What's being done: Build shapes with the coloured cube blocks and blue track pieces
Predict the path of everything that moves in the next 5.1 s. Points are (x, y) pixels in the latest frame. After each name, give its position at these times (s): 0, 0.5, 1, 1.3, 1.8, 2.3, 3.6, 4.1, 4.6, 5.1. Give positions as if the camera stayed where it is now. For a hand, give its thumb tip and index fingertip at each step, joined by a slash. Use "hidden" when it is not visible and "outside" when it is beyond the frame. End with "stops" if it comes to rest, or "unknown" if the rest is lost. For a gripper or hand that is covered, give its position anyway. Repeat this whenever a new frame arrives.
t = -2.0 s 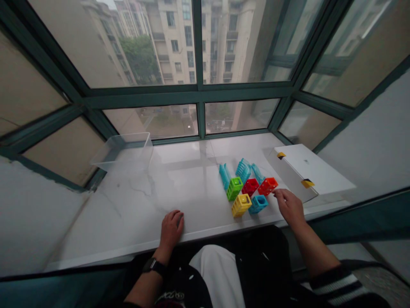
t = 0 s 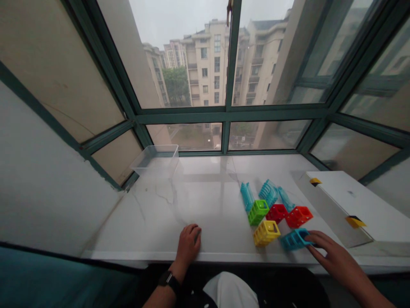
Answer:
blue cube block: (288, 243) (230, 226) (210, 232) (207, 214) hidden hidden (191, 221) stops
blue cube block: (295, 240) (245, 225) (216, 231) (214, 221) (211, 204) stops
blue cube block: (304, 237) (258, 224) (221, 229) (228, 224) (226, 216) (230, 221) hidden hidden hidden hidden
yellow cube block: (272, 228) (272, 228) (272, 228) (272, 228) (272, 228) (272, 228) (226, 219) (233, 221) (235, 222) (232, 220)
yellow cube block: (266, 234) (266, 234) (266, 234) (266, 234) (266, 234) (266, 234) (218, 221) (224, 221) stops
left hand: (198, 235)/(201, 230) (228, 238)/(220, 213) (210, 236)/(211, 222) (206, 217)/(206, 206) (205, 217)/(204, 202) (204, 222)/(203, 210) (212, 229)/(209, 218) (217, 219)/(212, 215) (212, 210)/(208, 211) (212, 207)/(211, 203)
right hand: (306, 247)/(302, 240) (263, 230)/(261, 228) (224, 235)/(223, 235) (229, 230)/(228, 232) (227, 232)/(226, 216) (230, 242)/(227, 231) (225, 227)/(223, 213) (229, 228)/(230, 215) (230, 227)/(232, 215) (226, 226)/(230, 217)

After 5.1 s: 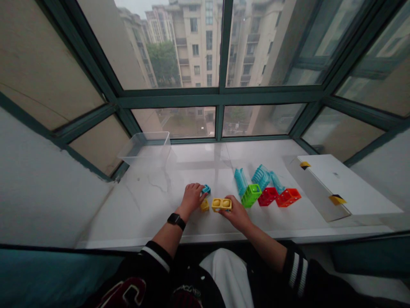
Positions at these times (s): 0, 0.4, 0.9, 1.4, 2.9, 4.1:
yellow cube block: (226, 204) (218, 201) (213, 193) stops
yellow cube block: (217, 204) (198, 211) (201, 220) (204, 218) stops
green cube block: (251, 196) (251, 196) (251, 196) (249, 202) (218, 201) (175, 194)
green cube block: hidden hidden hidden hidden (213, 202) (194, 213)
green cube block: hidden hidden hidden hidden (225, 201) (234, 215)
left hand: (206, 193)/(205, 190) (203, 214)/(202, 203) (202, 226)/(205, 213) (208, 216)/(208, 209) (197, 214)/(197, 211) (179, 195)/(174, 189)
right hand: (221, 210)/(224, 201) (213, 207)/(216, 199) (215, 196)/(214, 189) (253, 197)/(247, 191) (220, 204)/(217, 194) (252, 202)/(251, 193)

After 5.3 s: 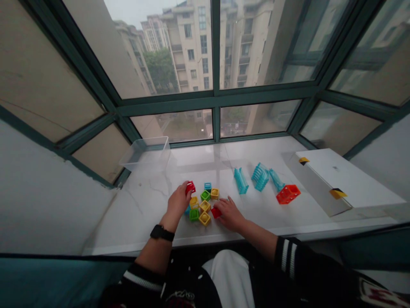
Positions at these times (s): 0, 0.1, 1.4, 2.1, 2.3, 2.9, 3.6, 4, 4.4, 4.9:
orange cube block: (288, 194) (288, 194) (233, 205) (204, 201) (206, 204) (209, 201) (204, 204) (204, 204) (204, 204) (201, 202)
orange cube block: hidden hidden (224, 209) (213, 206) (210, 205) (203, 203) (196, 203) (195, 205) (192, 200) (193, 206)
left hand: (190, 190)/(189, 182) (192, 188)/(193, 186) (228, 216)/(228, 202) (188, 195)/(187, 187) (185, 194)/(184, 189) (205, 194)/(206, 187) (202, 203)/(199, 197) (198, 207)/(200, 199) (198, 206)/(201, 201) (195, 210)/(192, 199)
right hand: (219, 218)/(213, 209) (220, 216)/(215, 205) (237, 210)/(235, 196) (205, 208)/(201, 196) (209, 208)/(207, 192) (220, 200)/(213, 194) (206, 188)/(203, 184) (205, 193)/(202, 187) (207, 198)/(206, 188) (200, 208)/(199, 195)

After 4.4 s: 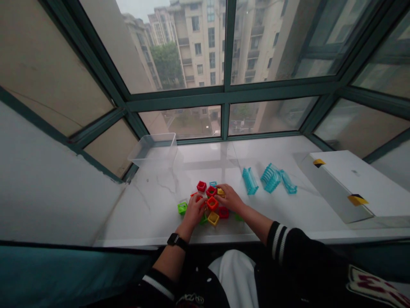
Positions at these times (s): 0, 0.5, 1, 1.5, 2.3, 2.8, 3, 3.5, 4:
blue cube block: (213, 185) (213, 185) (213, 185) (213, 185) (213, 185) (197, 190) (195, 188) (192, 188) (189, 190)
blue cube block: (234, 204) (234, 204) (234, 204) (234, 204) (234, 204) (223, 205) (219, 205) (215, 203) (210, 204)
yellow cube block: (220, 192) (220, 192) (220, 192) (220, 192) (220, 192) (205, 190) (204, 187) (201, 186) (198, 188)
yellow cube block: (213, 218) (213, 218) (215, 215) (215, 214) (216, 211) (214, 206) (207, 204) (204, 209) (199, 213)
green cube block: hidden hidden hidden hidden hidden (200, 215) (202, 212) (200, 219) (196, 224)
green cube block: (245, 215) (245, 215) (245, 215) (245, 215) (245, 215) hidden hidden hidden (215, 205)
green cube block: hidden hidden hidden hidden (210, 201) (209, 197) (208, 193) (206, 191) (202, 194)
red cube block: (224, 212) hidden hidden hidden hidden hidden hidden (212, 214) (208, 215)
red cube block: (201, 186) (201, 186) (201, 186) (201, 186) (201, 186) (190, 192) (188, 191) hidden hidden
orange cube block: (212, 203) (209, 201) (207, 200) hidden hidden (220, 195) (214, 196) (206, 199) (200, 202)
orange cube block: (199, 198) (200, 204) (196, 205) (197, 207) (192, 202) (193, 204) (194, 201) (192, 205) (190, 209)
left hand: (206, 205)/(209, 200) (202, 208)/(200, 197) (199, 209)/(197, 197) (203, 212)/(201, 197) (194, 202)/(193, 193) stops
right hand: (214, 197)/(214, 187) (208, 207)/(207, 194) (212, 206)/(204, 202) (204, 207)/(204, 207) (218, 205)/(211, 192) (221, 206)/(223, 191) (215, 206)/(217, 190) (212, 209)/(212, 197) (210, 208)/(211, 192)

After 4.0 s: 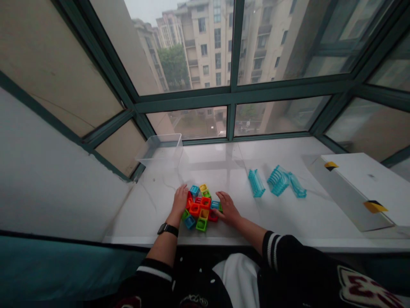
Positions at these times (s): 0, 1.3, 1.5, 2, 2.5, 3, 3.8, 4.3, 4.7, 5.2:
blue cube block: (190, 222) (155, 220) stops
blue cube block: (194, 191) (173, 189) stops
blue cube block: (215, 205) (183, 204) stops
yellow cube block: (203, 188) (181, 190) stops
yellow cube block: (204, 214) (171, 214) stops
green cube block: (185, 215) (152, 211) stops
green cube block: (201, 225) (169, 224) stops
green cube block: (220, 207) (191, 205) stops
green cube block: (207, 195) (179, 196) stops
red cube block: (213, 216) (181, 215) stops
orange cube block: (206, 203) (173, 202) stops
orange cube block: (195, 210) (162, 210) stops
straight blue track pieces: (256, 183) (253, 178) (250, 180) (229, 209) (240, 203) (240, 190) (261, 174) (229, 180) (211, 197) (221, 195)
curved blue track pieces: (278, 180) (278, 180) (278, 180) (278, 180) (278, 180) (278, 180) (274, 180) (244, 189) (227, 206) (238, 204)
left hand: (185, 189)/(188, 185) (210, 217)/(215, 209) (218, 219)/(222, 212) (226, 213)/(223, 206) (223, 210)/(223, 212) (244, 186)/(247, 188) (274, 176)/(271, 174) (243, 186)/(239, 182) (225, 202)/(223, 198) (229, 201)/(221, 193)
right hand: (215, 209)/(216, 193) (251, 186)/(254, 174) (253, 191)/(251, 177) (235, 216)/(231, 198) (241, 215)/(240, 198) (246, 202)/(242, 191) (277, 170)/(273, 171) (247, 183)/(240, 184) (227, 200)/(226, 198) (240, 203)/(241, 192)

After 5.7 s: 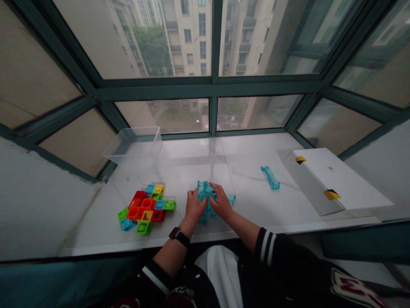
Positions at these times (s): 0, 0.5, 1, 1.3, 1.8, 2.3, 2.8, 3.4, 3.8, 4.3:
straight blue track pieces: (202, 192) (203, 194) (199, 190) (195, 189) hidden hidden hidden hidden hidden hidden
wavy blue track piece: (270, 177) (270, 177) (270, 177) (270, 177) (270, 177) (270, 177) (256, 176) (210, 206) (216, 203) (224, 190)
left hand: (205, 197)/(201, 188) (196, 196)/(198, 191) (193, 195)/(195, 193) (191, 194)/(193, 194) (201, 196)/(200, 195) (206, 202)/(202, 190) (206, 210)/(207, 198) (204, 209)/(198, 194) (202, 202)/(199, 196) (194, 191)/(190, 190)
right hand: (211, 197)/(209, 183) (211, 195)/(208, 186) (212, 197)/(209, 189) (213, 198)/(209, 191) (211, 199)/(207, 194) (249, 181)/(251, 174) (258, 187)/(260, 179) (218, 212)/(215, 202) (210, 213)/(212, 206) (229, 199)/(228, 192)

